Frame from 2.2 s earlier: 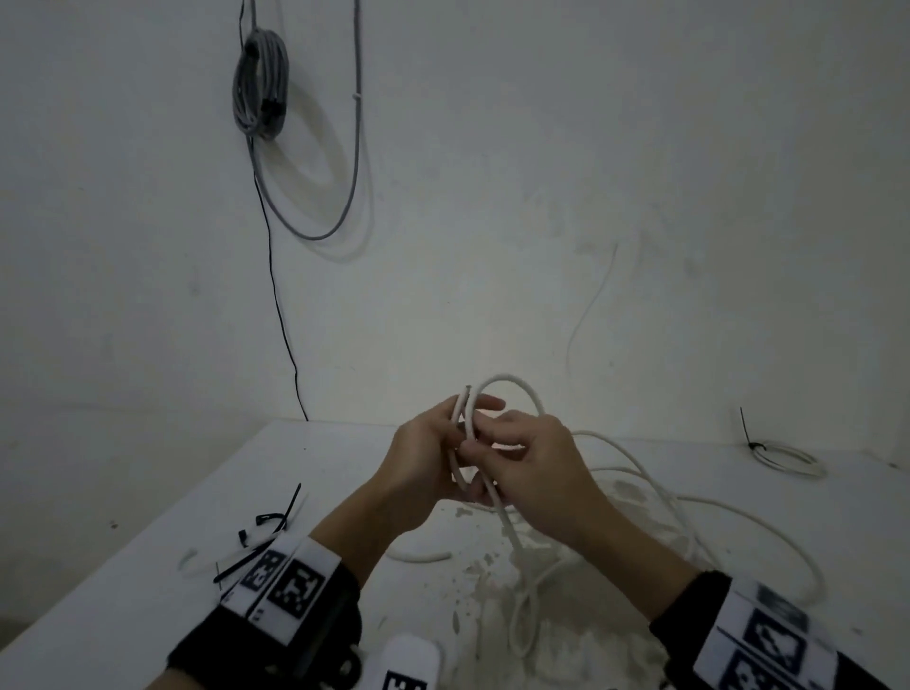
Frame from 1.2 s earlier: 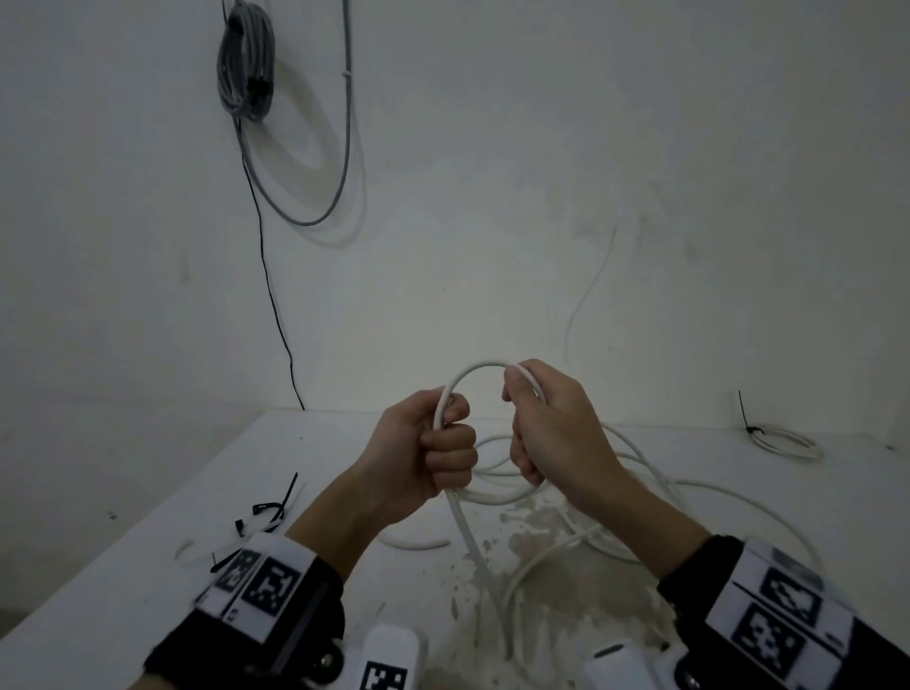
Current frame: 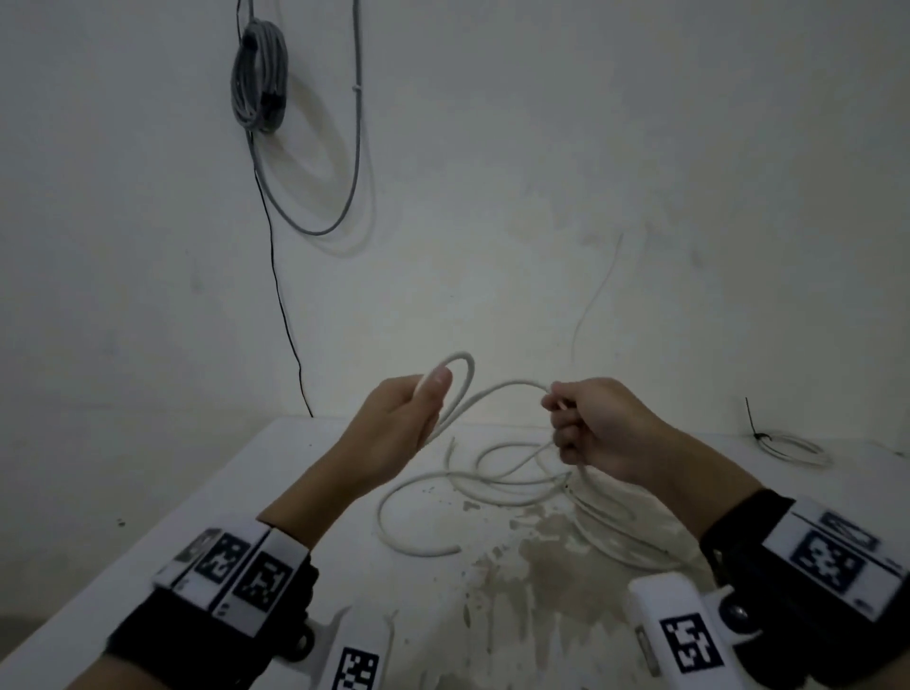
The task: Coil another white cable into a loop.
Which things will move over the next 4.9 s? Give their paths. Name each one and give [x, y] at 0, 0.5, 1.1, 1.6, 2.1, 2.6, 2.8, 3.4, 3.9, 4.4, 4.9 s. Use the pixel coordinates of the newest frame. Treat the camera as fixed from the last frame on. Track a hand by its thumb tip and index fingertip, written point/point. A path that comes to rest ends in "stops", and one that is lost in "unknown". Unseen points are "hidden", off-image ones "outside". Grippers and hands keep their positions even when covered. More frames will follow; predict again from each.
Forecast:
white cable: [462, 398] [466, 399] [490, 436] [529, 421] [487, 344] [424, 341] [424, 338] [476, 438] [483, 458] [508, 431] [491, 471]
left hand: [447, 364]/[422, 424] [454, 359]/[475, 411] [476, 411]/[441, 450] [486, 382]/[486, 425] [433, 314]/[455, 350] [363, 309]/[384, 337] [357, 303]/[372, 332] [469, 386]/[453, 431] [455, 385]/[439, 424] [505, 425]/[498, 460] [475, 405]/[490, 444]
right hand: [553, 390]/[550, 405] [458, 403]/[442, 383] [506, 363]/[503, 372] [541, 337]/[542, 383] [422, 486]/[420, 507] [469, 463]/[454, 474] [505, 464]/[505, 488] [615, 433]/[644, 418] [601, 367]/[601, 357] [518, 448]/[503, 437] [480, 457]/[479, 428]

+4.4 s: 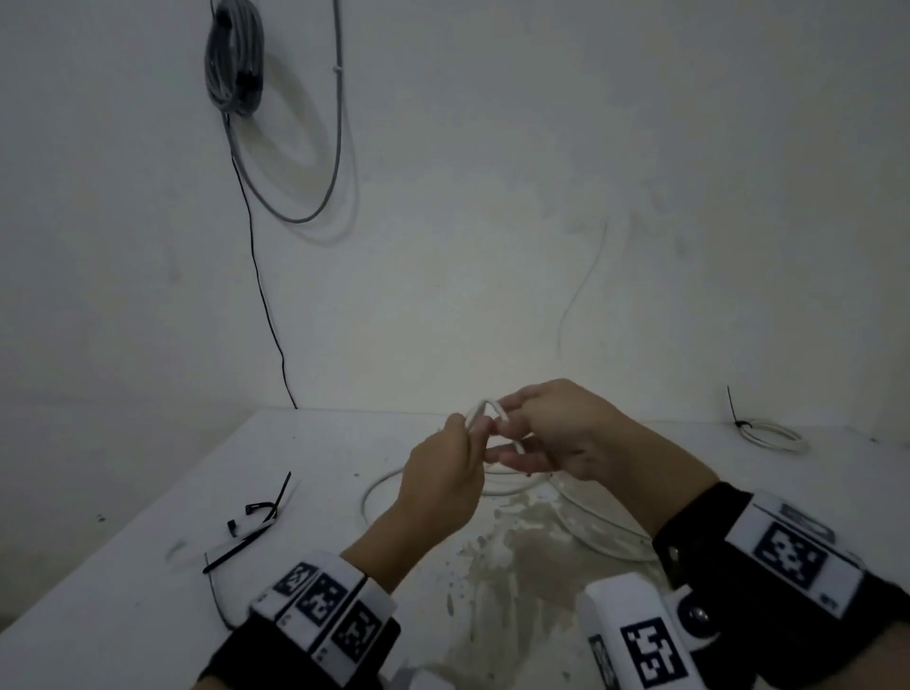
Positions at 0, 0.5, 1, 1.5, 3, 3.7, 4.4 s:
white cable: [491, 420] [473, 460] [495, 450] [491, 462] [518, 479] [480, 491] [386, 535]
left hand: [488, 414]/[481, 449] [457, 394]/[472, 433] [462, 400]/[463, 423] [426, 380]/[460, 437] [495, 385]/[517, 422] [467, 387]/[477, 447] [363, 458]/[386, 477]
right hand: [501, 437]/[485, 426] [461, 446]/[460, 417] [521, 372]/[527, 412] [530, 390]/[543, 442] [523, 405]/[520, 401] [512, 375]/[516, 445] [415, 422]/[411, 493]

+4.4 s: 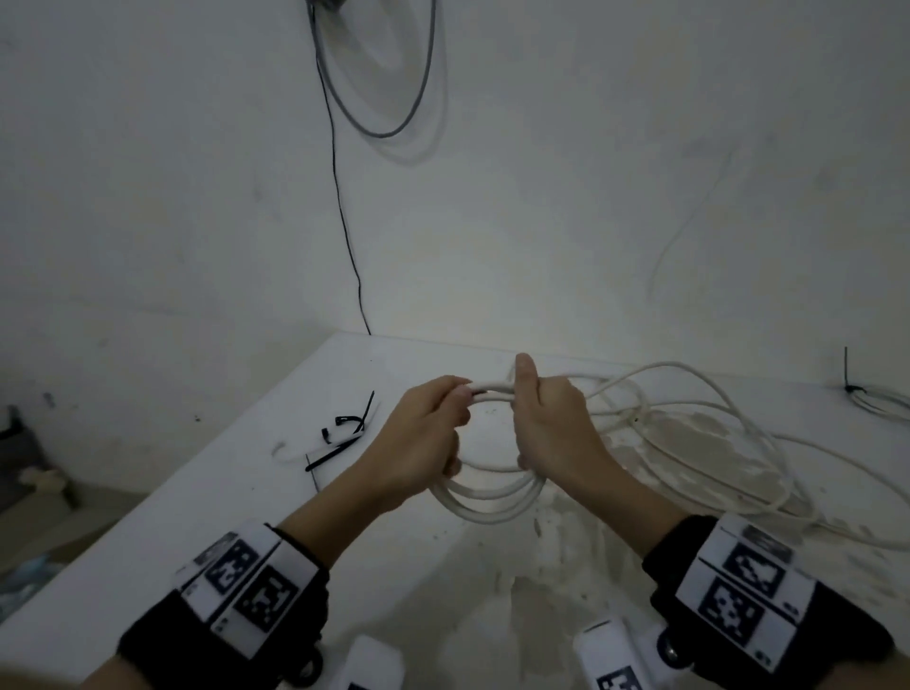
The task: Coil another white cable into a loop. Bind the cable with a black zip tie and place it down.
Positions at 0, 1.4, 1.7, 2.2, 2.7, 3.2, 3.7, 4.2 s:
white cable: [488, 455] [424, 515] [482, 511] [547, 492] [568, 502] [567, 471] [570, 462] [573, 459]
black zip tie: [313, 477] [439, 477] [497, 468] [556, 383] [574, 386] [606, 360] [586, 396] [589, 393]
left hand: [467, 379]/[487, 400] [421, 432]/[441, 453] [473, 426]/[491, 447] [526, 407]/[553, 431] [547, 429]/[585, 426] [547, 386]/[560, 418] [551, 374]/[564, 405] [568, 382]/[560, 417]
right hand: [521, 347]/[513, 418] [439, 432]/[440, 418] [495, 426]/[483, 410] [530, 436]/[537, 388] [546, 422]/[548, 412] [581, 371]/[577, 350] [588, 391]/[585, 418] [585, 387]/[594, 415]

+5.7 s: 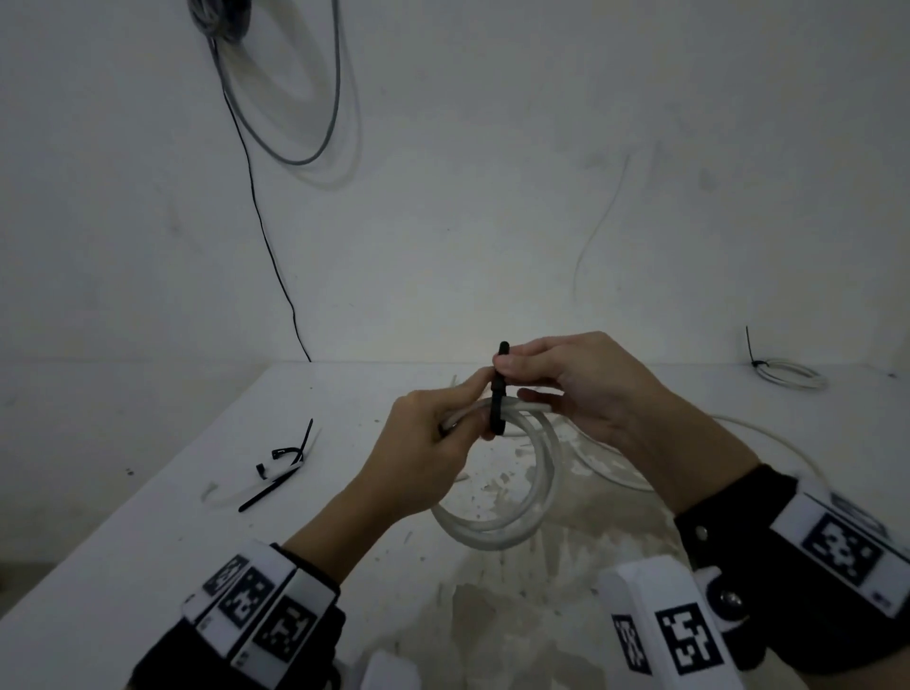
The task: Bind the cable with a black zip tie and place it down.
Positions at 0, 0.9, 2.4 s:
white cable: [495, 478] [521, 493] [495, 430]
black zip tie: [499, 391] [530, 383] [517, 332]
left hand: [482, 404]/[502, 371] [509, 415]/[537, 417] [473, 332]/[489, 343]
right hand: [492, 369]/[498, 364] [530, 337]/[536, 337] [534, 328]/[517, 392]

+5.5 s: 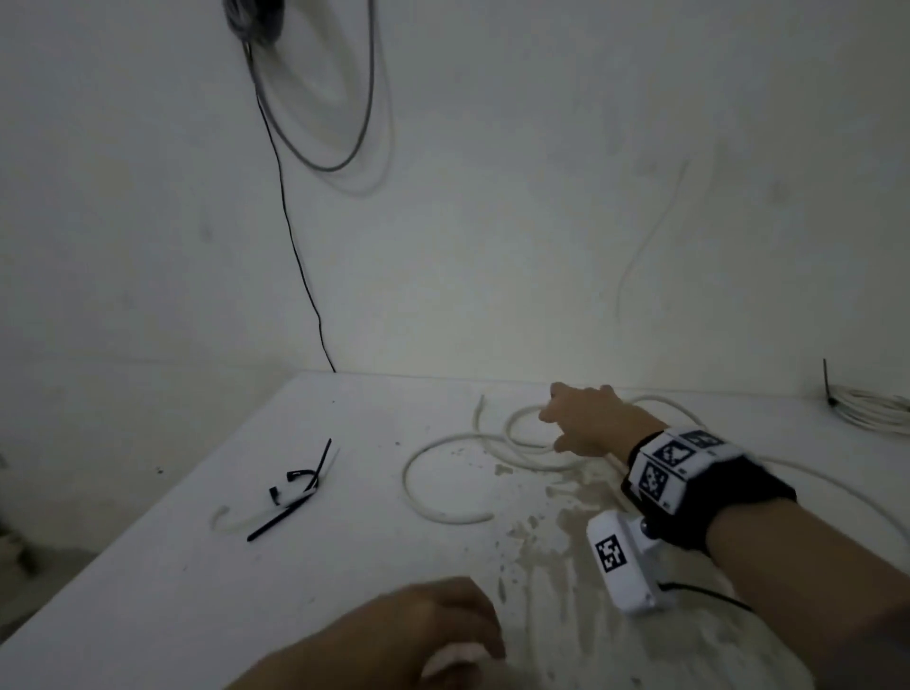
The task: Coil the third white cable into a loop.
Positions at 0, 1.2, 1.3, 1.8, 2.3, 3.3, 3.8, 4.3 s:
white cable: hidden [614, 315] [598, 318] [586, 357] [591, 377] [565, 366] [554, 391] [582, 378]

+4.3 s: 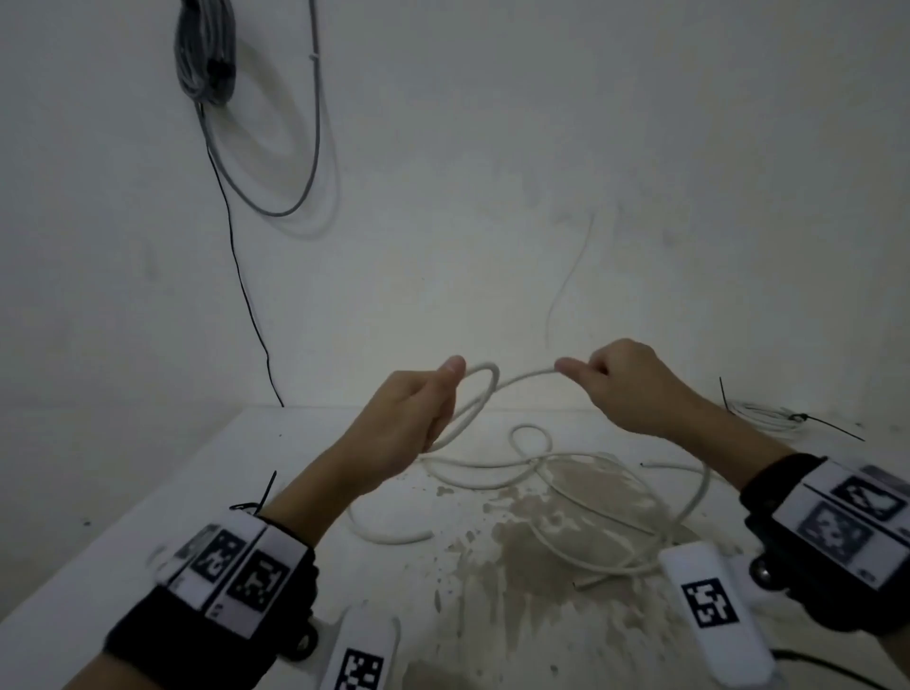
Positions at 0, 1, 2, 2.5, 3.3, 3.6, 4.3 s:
white cable: [481, 394] [462, 402] [449, 352] [408, 337] [456, 416] [451, 390] [468, 445]
left hand: [463, 355]/[428, 418] [412, 330]/[416, 374] [387, 313]/[409, 361] [351, 302]/[365, 353] [402, 346]/[425, 377] [388, 332]/[399, 378] [426, 393]/[425, 435]
right hand: [554, 359]/[609, 394] [497, 311]/[491, 324] [450, 468]/[449, 427] [451, 500]/[463, 540] [525, 465]/[548, 471] [546, 401]/[542, 400] [499, 377]/[487, 348]

